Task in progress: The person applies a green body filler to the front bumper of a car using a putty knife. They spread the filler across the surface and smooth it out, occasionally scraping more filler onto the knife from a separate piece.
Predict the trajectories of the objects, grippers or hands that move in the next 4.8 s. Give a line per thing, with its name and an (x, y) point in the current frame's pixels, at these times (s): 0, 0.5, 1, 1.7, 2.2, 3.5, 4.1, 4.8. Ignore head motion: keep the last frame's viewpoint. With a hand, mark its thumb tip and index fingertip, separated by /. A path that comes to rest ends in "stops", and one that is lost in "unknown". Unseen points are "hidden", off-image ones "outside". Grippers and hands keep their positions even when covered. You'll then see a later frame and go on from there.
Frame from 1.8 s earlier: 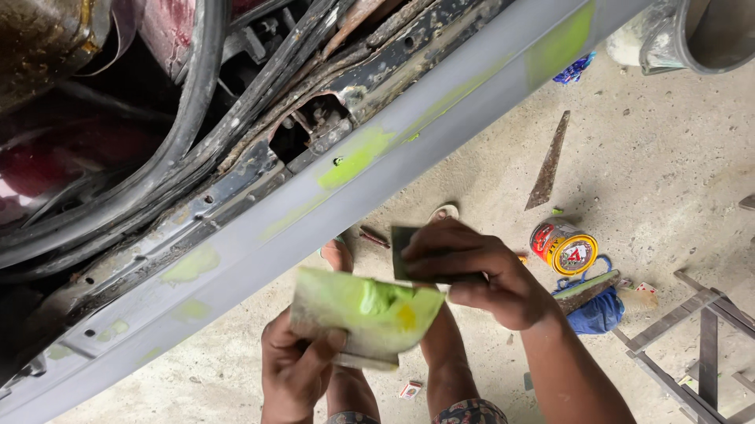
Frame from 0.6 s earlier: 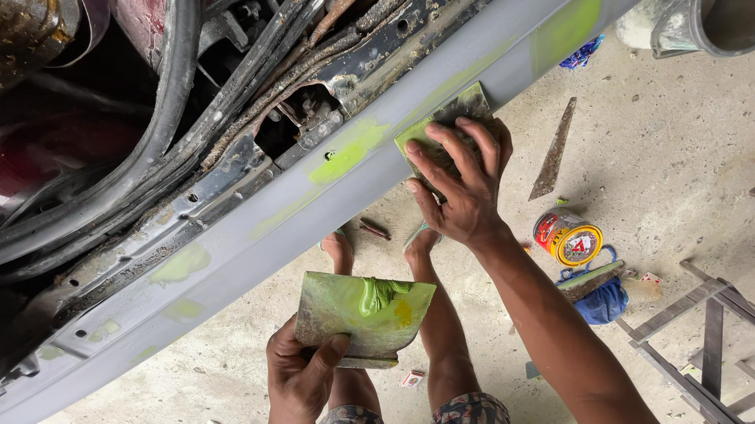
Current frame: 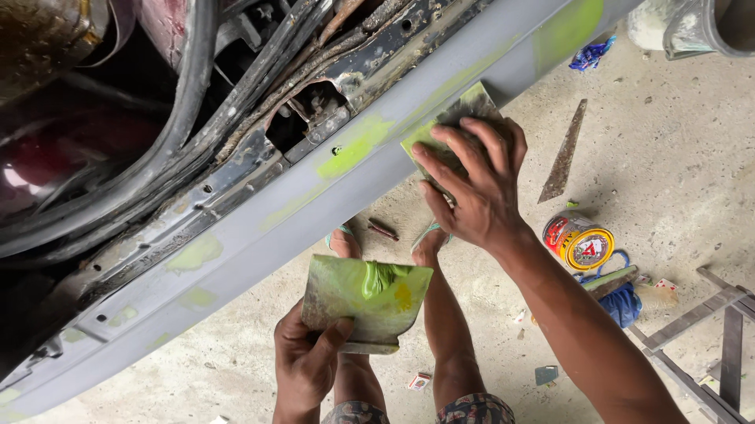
metal scraper plate with a blob of green filler and a yellow spot: (365, 302) (387, 280) (464, 307) (527, 297) (558, 335) outside outside outside
flat putty knife with a green-smeared edge: (455, 137) (485, 253) (573, 281) (558, 271) (634, 304) outside outside outside
left hand: (345, 334)/(340, 330) (369, 312)/(368, 301) (442, 330)/(442, 330) (500, 353)/(488, 301) (533, 361)/(545, 333) outside outside outside
right hand: (422, 189)/(414, 157) (456, 285)/(467, 291) (631, 341)/(580, 298) (574, 290)/(570, 263) (641, 318)/(638, 280) outside outside outside

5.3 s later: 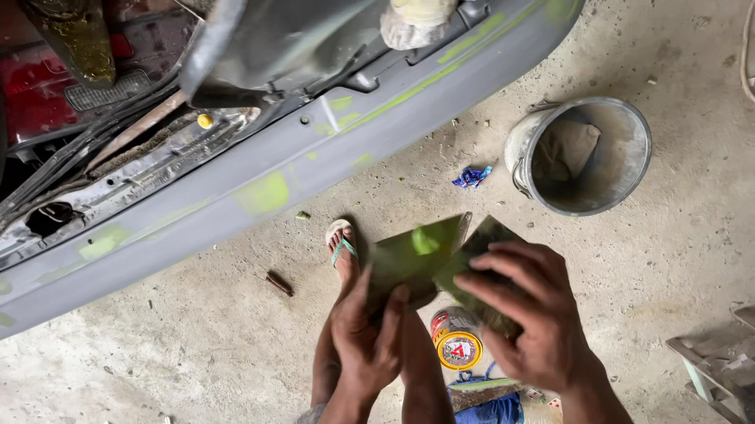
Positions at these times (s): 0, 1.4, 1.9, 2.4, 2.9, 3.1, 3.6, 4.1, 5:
metal scraper plate with a blob of green filler and a yellow spot: (412, 261) (312, 297) (305, 301) (275, 305) (272, 302) (267, 304) (262, 300) (322, 295) (336, 297)
flat putty knife with a green-smeared edge: (486, 273) (400, 140) (400, 141) (343, 185) (346, 192) (340, 195) (372, 209) (451, 133) (443, 112)
left hand: (406, 299)/(394, 260) (304, 321)/(306, 315) (296, 325)/(297, 314) (267, 329)/(268, 323) (264, 326)/(265, 330) (260, 325)/(261, 327) (259, 322)/(263, 315) (312, 315)/(308, 313) (332, 315)/(325, 307)
right hand: (482, 313)/(465, 277) (392, 185)/(366, 146) (397, 188)/(368, 148) (336, 223)/(311, 190) (342, 213)/(321, 199) (333, 220)/(314, 202) (363, 236)/(347, 205) (432, 169)/(420, 138) (427, 153)/(410, 121)

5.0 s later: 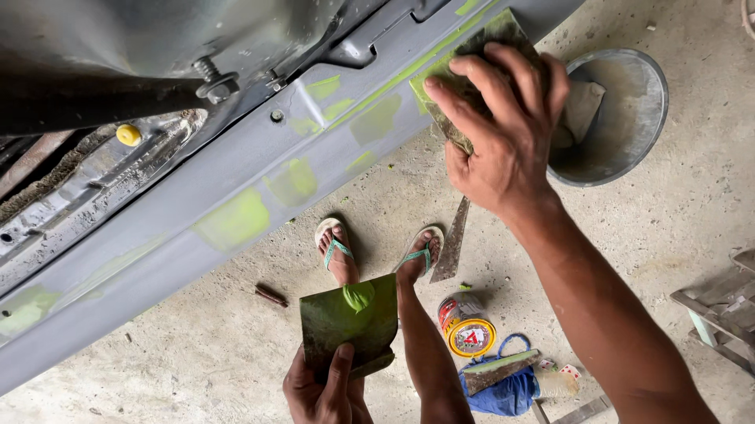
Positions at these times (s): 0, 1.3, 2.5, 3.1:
metal scraper plate with a blob of green filler and a yellow spot: (349, 325) (347, 316) (389, 297) (386, 298)
flat putty knife with a green-smeared edge: (478, 78) (466, 115) (510, 74) (508, 54)
left hand: (348, 348)/(337, 339) (346, 342)/(338, 334) (386, 321)/(381, 314) (382, 327)/(377, 316)
right hand: (457, 138)/(432, 96) (441, 165)/(427, 142) (485, 121)/(464, 85) (493, 119)/(468, 75)

